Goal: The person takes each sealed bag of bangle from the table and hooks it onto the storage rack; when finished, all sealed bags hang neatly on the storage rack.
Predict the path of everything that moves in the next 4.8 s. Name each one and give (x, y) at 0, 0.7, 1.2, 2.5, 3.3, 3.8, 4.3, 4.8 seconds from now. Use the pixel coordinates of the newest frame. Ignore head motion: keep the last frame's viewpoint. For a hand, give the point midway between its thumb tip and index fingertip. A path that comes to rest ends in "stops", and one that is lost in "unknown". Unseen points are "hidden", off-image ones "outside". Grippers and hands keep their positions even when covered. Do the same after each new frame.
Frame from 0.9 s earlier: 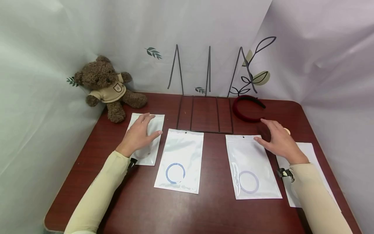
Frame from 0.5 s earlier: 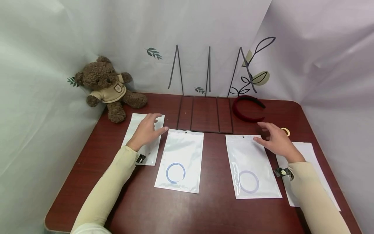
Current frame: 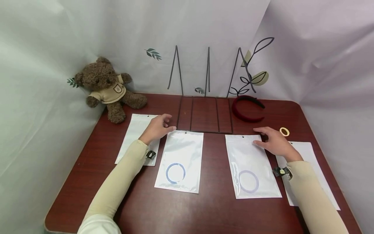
white sealed bag with purple bangle: (252, 166) (253, 166) (252, 165) (242, 150) (226, 127) (212, 118) (207, 114) (208, 112)
right hand: (253, 137) (253, 141) (255, 138) (259, 125) (245, 109) (228, 100) (222, 93) (223, 91)

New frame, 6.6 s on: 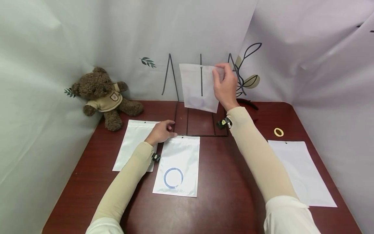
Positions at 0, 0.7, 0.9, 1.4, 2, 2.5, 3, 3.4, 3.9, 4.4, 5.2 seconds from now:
white sealed bag with white bangle: (300, 172) (300, 172) (300, 172) (300, 172) (300, 172) (300, 172) (300, 172) (300, 172) (292, 174) (286, 170) (273, 157)
right hand: (213, 65) (216, 63) (217, 70) (228, 88) (250, 111) (279, 123) (289, 139) (292, 147) (296, 147) (297, 147) (295, 137)

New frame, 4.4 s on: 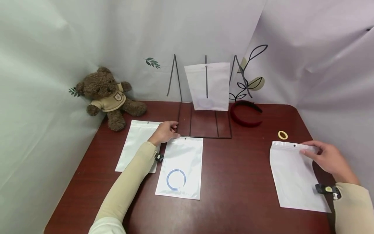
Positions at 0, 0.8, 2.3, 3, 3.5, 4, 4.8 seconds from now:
white sealed bag with white bangle: (297, 176) (287, 164) (258, 130) (246, 118) (243, 114) (238, 101) (235, 90)
right hand: (302, 150) (300, 140) (278, 113) (268, 97) (262, 91) (255, 79) (250, 67)

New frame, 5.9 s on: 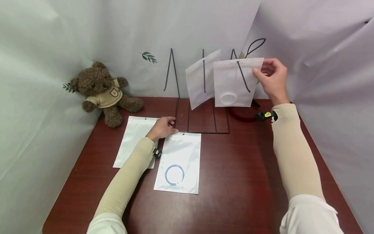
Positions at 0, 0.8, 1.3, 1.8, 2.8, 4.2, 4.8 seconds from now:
left hand: (174, 125) (174, 125) (174, 124) (173, 125) (174, 125) (168, 138) (163, 134)
right hand: (256, 64) (251, 101) (228, 121) (225, 127) stops

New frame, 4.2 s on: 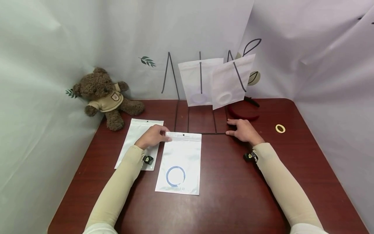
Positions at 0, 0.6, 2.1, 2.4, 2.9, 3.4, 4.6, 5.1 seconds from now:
white sealed bag with blue bangle: (180, 162) (179, 158) (177, 126) (174, 121) (168, 114) (168, 109) (170, 87) (171, 88)
left hand: (168, 139) (163, 136) (155, 110) (150, 104) (141, 96) (143, 90) (148, 71) (148, 70)

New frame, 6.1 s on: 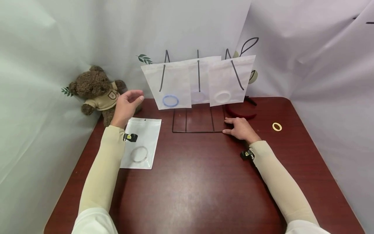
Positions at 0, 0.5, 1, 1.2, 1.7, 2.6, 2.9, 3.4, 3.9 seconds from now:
white sealed bag with gray bangle: (141, 143) (141, 143) (141, 143) (140, 143) (146, 148) (146, 144) (148, 141) (157, 138) (169, 130)
left hand: (139, 93) (136, 113) (135, 121) (135, 123) (139, 126) (140, 118) (140, 116) (142, 111) (151, 108)

